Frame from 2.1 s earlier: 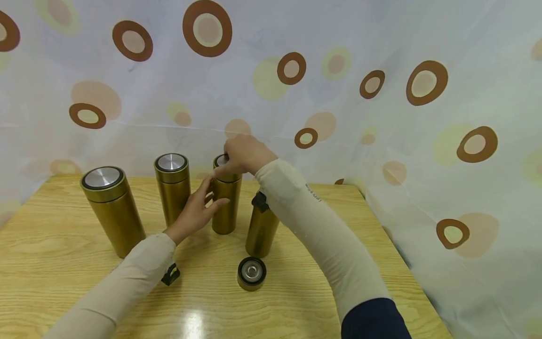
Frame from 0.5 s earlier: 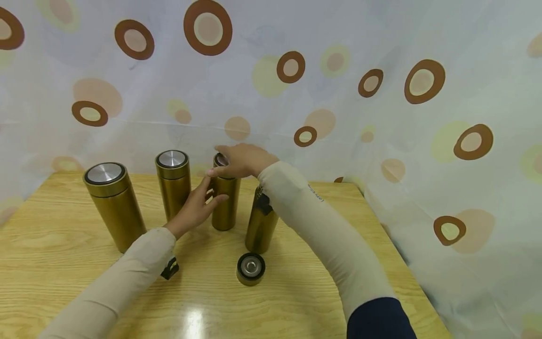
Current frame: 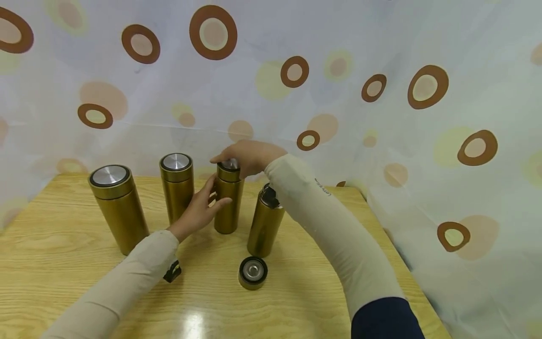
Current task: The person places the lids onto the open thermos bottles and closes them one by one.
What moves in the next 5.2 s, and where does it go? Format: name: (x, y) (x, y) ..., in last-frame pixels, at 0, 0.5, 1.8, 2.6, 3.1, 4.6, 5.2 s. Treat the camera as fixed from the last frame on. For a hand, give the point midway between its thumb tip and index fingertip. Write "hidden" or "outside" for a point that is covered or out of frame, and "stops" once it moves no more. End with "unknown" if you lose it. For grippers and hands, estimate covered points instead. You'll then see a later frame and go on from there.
left hand: (235, 183) (236, 183) (235, 183) (236, 183) (236, 184) (233, 181) (266, 203)
right hand: (236, 169) (235, 169) (233, 170) (233, 165) (233, 164) (248, 139) (314, 183)

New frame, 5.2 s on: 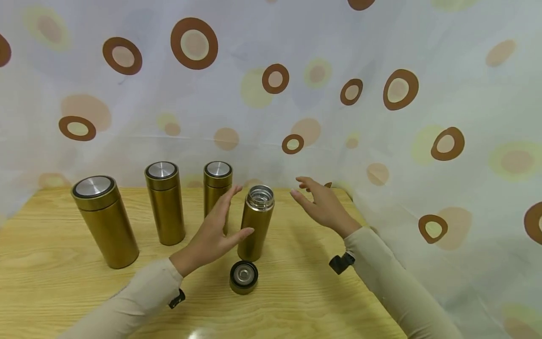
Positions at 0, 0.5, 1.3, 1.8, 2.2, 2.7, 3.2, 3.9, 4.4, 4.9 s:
gold thermos lid: (244, 277) (244, 277) (244, 277) (244, 277) (244, 277) (244, 277) (244, 277) (250, 269) (255, 261) (260, 256)
left hand: (252, 205) (258, 203) (261, 211) stops
right hand: (298, 184) (306, 226) (298, 249) (273, 264) (255, 268) (250, 274) (251, 274) (255, 265) (258, 256) (265, 250)

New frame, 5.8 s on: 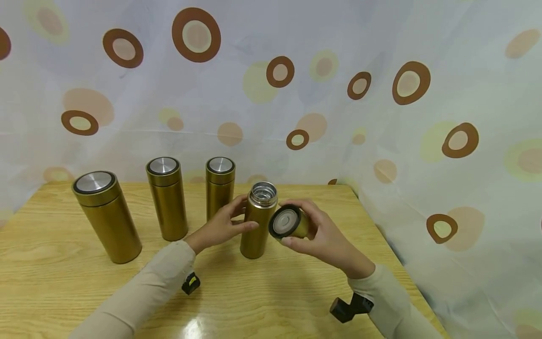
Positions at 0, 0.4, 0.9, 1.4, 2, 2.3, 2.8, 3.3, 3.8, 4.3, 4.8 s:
gold thermos lid: (289, 224) (293, 205) (289, 182) (271, 186) (265, 192) (263, 194) (263, 192) stops
right hand: (287, 219) (301, 197) (292, 176) (269, 187) (262, 192) (261, 192) (262, 194) (267, 192) (266, 193) (262, 191) (265, 187)

